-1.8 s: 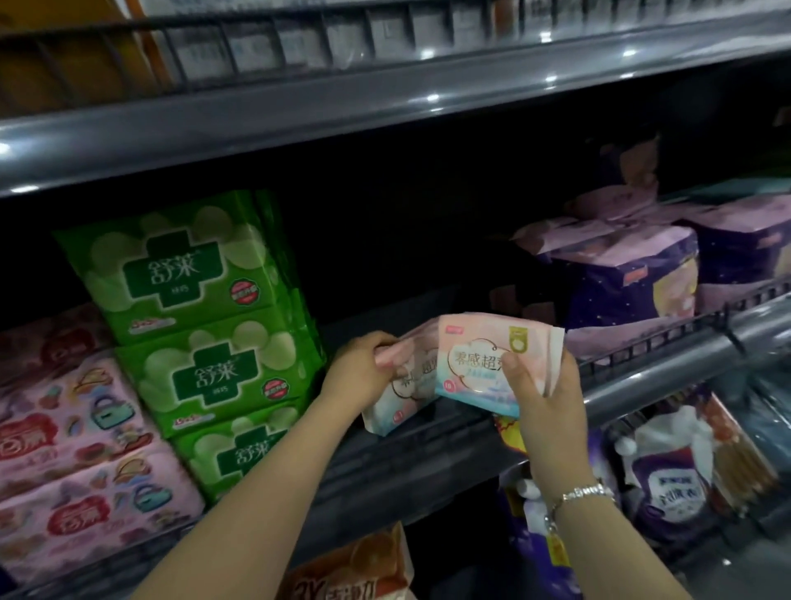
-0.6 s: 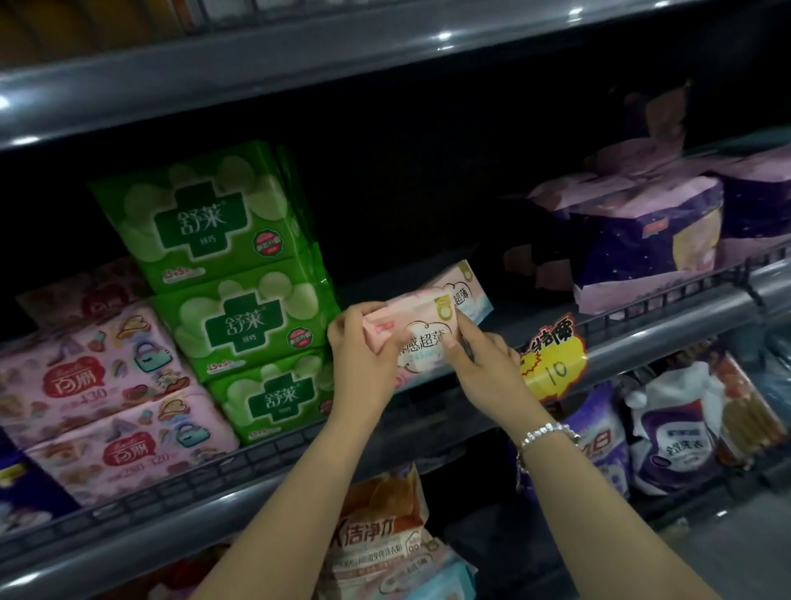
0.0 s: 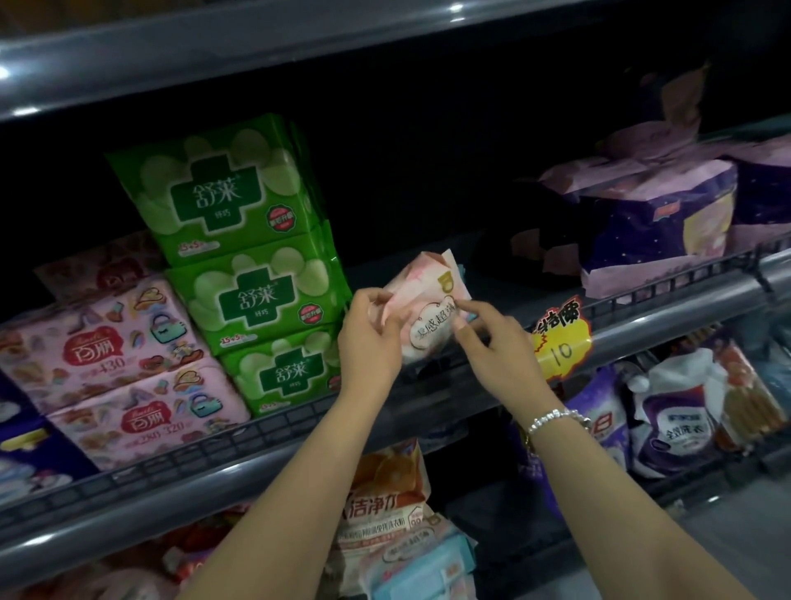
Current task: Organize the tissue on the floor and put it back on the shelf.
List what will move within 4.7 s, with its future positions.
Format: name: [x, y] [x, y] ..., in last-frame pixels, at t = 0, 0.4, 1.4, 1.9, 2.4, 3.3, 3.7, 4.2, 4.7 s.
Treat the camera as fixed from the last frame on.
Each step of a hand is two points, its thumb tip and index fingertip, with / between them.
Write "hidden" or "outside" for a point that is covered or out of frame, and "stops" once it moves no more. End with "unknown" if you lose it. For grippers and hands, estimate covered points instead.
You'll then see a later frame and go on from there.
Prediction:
pink and teal tissue pack: [424, 309] [422, 330] [423, 341] stops
left hand: [402, 308]/[393, 295] [409, 314]/[403, 298] [364, 568]/[357, 557] outside outside outside outside outside outside
right hand: [456, 316]/[452, 300] [462, 322]/[454, 314] [418, 554]/[426, 536] outside/[424, 567] outside outside outside outside outside

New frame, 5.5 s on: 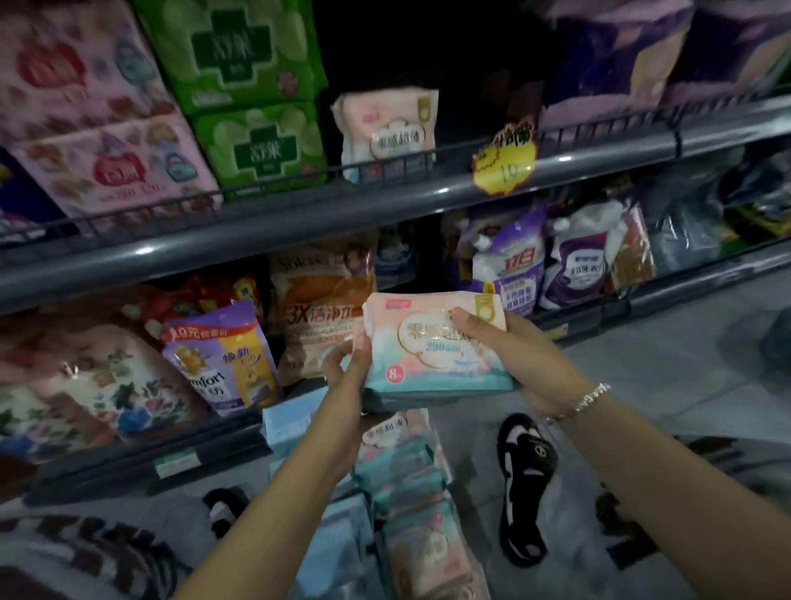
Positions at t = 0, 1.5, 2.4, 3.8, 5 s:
pink and teal tissue pack: hidden [413, 56] [412, 101] [343, 83] [338, 109]
pink and teal tissue pack: [389, 136] [399, 109] [408, 107] [408, 107] [386, 123]
pink and teal tissue pack: [435, 344] [492, 91] [518, 68] [407, 33] [354, 29]
left hand: [364, 338]/[367, 336] [400, 106]/[370, 74] [416, 112]/[387, 97] [370, 82]/[361, 32] [347, 149]/[332, 96]
right hand: [452, 315]/[445, 320] [506, 72]/[522, 85] [535, 65]/[546, 84] [424, 9]/[426, 12] [387, 121]/[377, 85]

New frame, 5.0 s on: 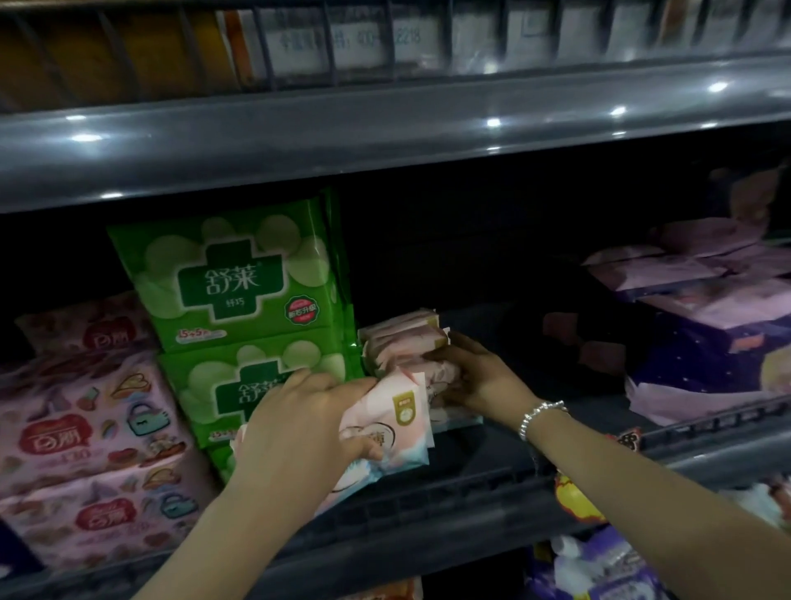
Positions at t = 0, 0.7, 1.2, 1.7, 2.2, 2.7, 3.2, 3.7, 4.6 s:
pink and teal tissue pack: [374, 433] [371, 438] [512, 316] [413, 290] [400, 291] [409, 299] stops
pink and teal tissue pack: [435, 386] [421, 371] [422, 375] stops
left hand: [381, 493]/[369, 412] [402, 434]/[394, 357] [486, 317]/[473, 262] [427, 321]/[406, 283] [409, 305]/[390, 299] [427, 372]/[414, 332] outside outside outside
right hand: [437, 398]/[426, 354] [447, 352]/[430, 337] [531, 318]/[522, 290] [426, 280]/[428, 285] [430, 311]/[433, 295] [472, 352]/[465, 331] outside outside outside

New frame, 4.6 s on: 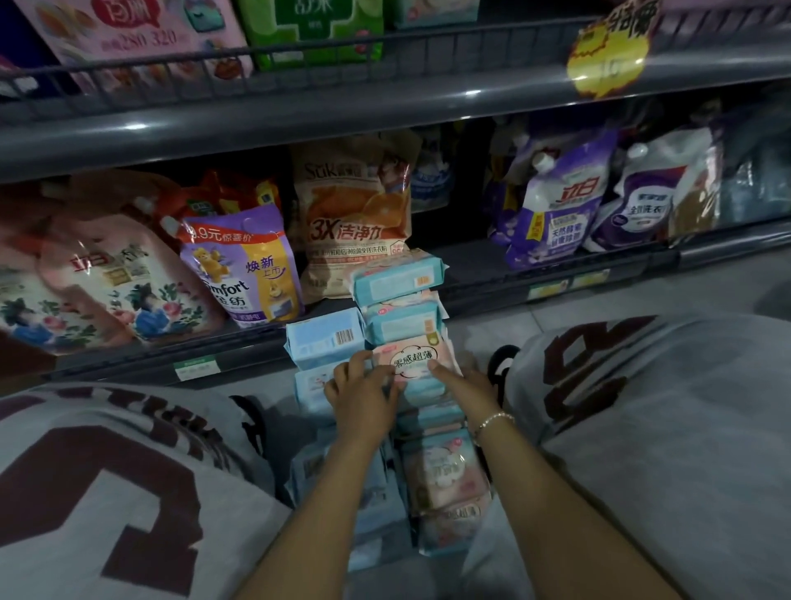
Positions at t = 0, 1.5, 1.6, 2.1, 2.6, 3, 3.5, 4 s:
pink and teal tissue pack: [414, 364] [518, 388] [518, 391] [522, 401] [536, 327] [634, 37] outside outside
pink and teal tissue pack: hidden [439, 396] [441, 397] [438, 398] [435, 326] [437, 91] outside outside
left hand: [401, 377]/[395, 365] [453, 418]/[431, 367] [455, 418]/[433, 369] [452, 394]/[415, 368] [448, 318]/[429, 301] [492, 19]/[411, 24] outside outside
right hand: [428, 364]/[433, 371] [527, 391]/[544, 380] [529, 394]/[543, 386] [533, 406]/[539, 403] [547, 336]/[551, 327] [636, 61]/[633, 61] outside outside

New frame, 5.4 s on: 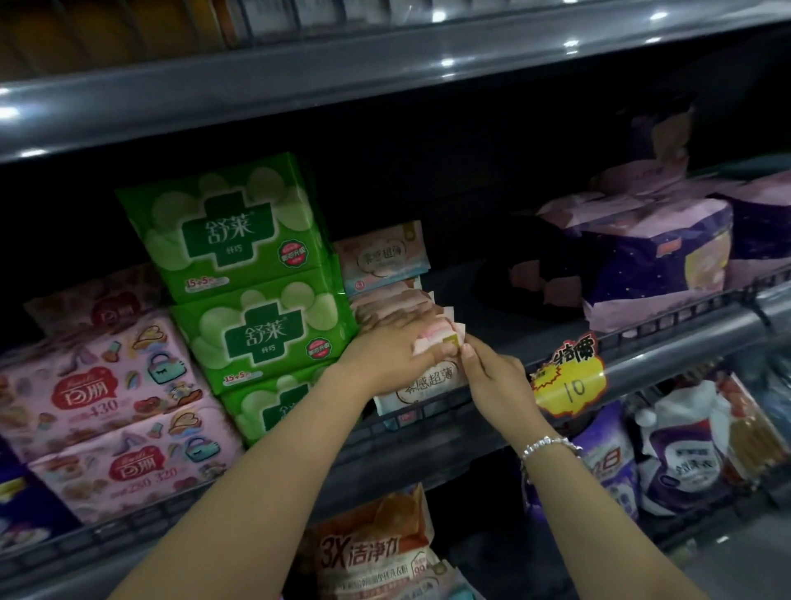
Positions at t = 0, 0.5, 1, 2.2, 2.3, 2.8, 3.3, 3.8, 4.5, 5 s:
left hand: [451, 344]/[439, 303] [465, 304]/[450, 293] [447, 300]/[436, 295] [428, 401]/[413, 361] [423, 460]/[406, 417] outside outside outside outside outside
right hand: [466, 344]/[446, 339] [501, 328]/[483, 320] [458, 339]/[448, 354] [462, 456]/[459, 400] [464, 508]/[458, 442] outside outside outside outside outside

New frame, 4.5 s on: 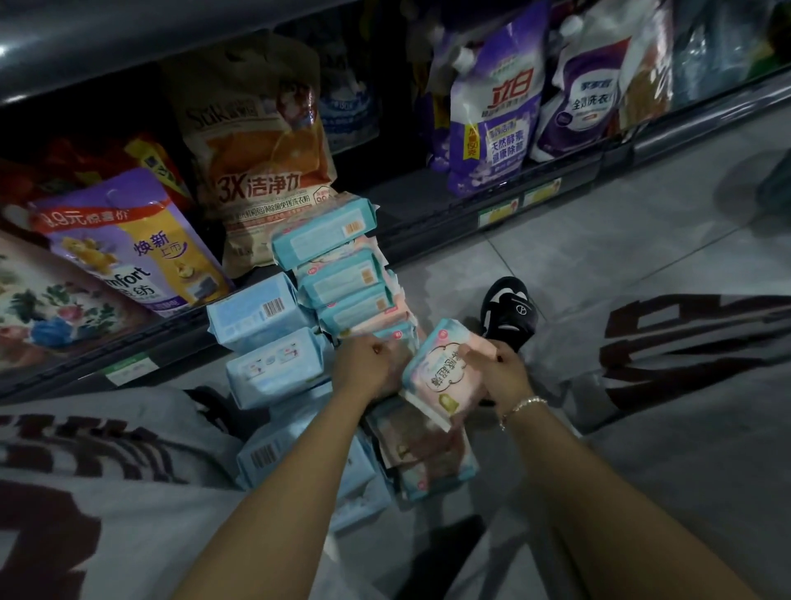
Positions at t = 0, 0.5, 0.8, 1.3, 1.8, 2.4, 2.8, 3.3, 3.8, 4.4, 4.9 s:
pink and teal tissue pack: [449, 372] [465, 386] [460, 372] [460, 260] outside outside outside outside outside outside outside
pink and teal tissue pack: [387, 356] [397, 381] [393, 369] [367, 265] outside outside outside outside outside outside outside
left hand: [385, 345]/[384, 350] [415, 382]/[384, 331] [415, 369]/[387, 327] [393, 230]/[351, 231] outside outside outside outside outside outside outside
right hand: [458, 352]/[470, 346] [462, 364]/[474, 366] [461, 354]/[480, 347] [476, 204]/[475, 224] outside outside outside outside outside outside outside

